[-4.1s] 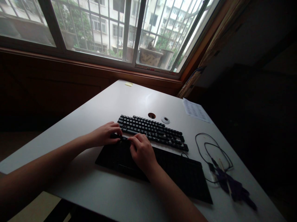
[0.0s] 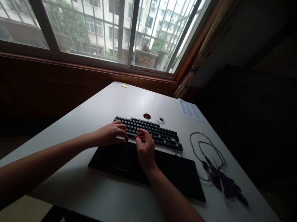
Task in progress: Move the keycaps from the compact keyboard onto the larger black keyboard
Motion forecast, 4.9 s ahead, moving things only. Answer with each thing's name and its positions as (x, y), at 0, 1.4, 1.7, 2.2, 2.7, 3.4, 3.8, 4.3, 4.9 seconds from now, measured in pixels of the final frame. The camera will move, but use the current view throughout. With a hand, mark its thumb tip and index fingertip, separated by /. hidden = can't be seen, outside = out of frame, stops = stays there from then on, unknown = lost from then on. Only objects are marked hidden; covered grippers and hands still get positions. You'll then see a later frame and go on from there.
left hand: (125, 142)/(126, 141) (124, 143)/(127, 142) (125, 143)/(127, 142) (120, 142)/(123, 140) (114, 141)/(117, 139) stops
right hand: (139, 138)/(137, 131) (138, 138)/(135, 131) (137, 138)/(135, 132) (135, 139)/(133, 134) (130, 141)/(128, 138) (129, 141)/(128, 143) stops

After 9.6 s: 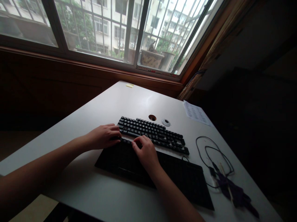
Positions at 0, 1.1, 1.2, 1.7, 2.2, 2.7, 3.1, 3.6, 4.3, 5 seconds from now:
left hand: (119, 141)/(120, 139) (119, 141)/(121, 139) (119, 141)/(120, 140) (119, 141)/(121, 139) (119, 141)/(121, 139) (119, 141)/(121, 139) (119, 141)/(120, 139) (119, 140)/(121, 139) (134, 120)/(136, 118) (134, 120)/(137, 119)

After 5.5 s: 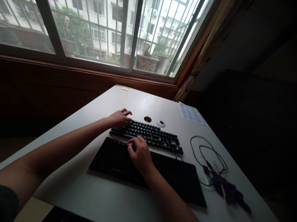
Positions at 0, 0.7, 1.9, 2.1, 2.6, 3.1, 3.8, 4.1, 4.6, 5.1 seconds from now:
black keycap: (132, 121) (129, 120) (124, 117) (126, 115) (132, 142) (133, 146) stops
left hand: (131, 123)/(133, 122) (128, 121)/(130, 120) (125, 117)/(124, 116) (126, 116)/(126, 115) (131, 143)/(133, 141) (131, 148)/(133, 146) stops
right hand: (130, 145)/(128, 145) (130, 145)/(128, 145) (133, 143)/(130, 143) (136, 140)/(133, 140) (148, 135)/(145, 135) (150, 135)/(147, 135) (149, 135)/(145, 135) stops

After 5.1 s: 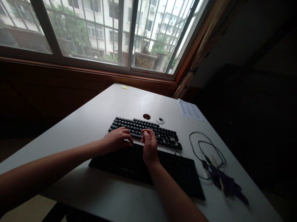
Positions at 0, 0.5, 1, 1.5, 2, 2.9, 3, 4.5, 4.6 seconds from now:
left hand: (131, 146)/(132, 144) (132, 144)/(132, 143) (131, 145)/(132, 143) (131, 146)/(132, 143) (130, 146)/(132, 142) (121, 143)/(122, 141) stops
right hand: (146, 132)/(143, 132) (146, 132)/(142, 132) (145, 132)/(142, 132) (145, 132)/(141, 132) (145, 132)/(141, 133) (136, 137)/(135, 136) (135, 139)/(133, 138) (132, 142)/(132, 145) (132, 142)/(132, 145)

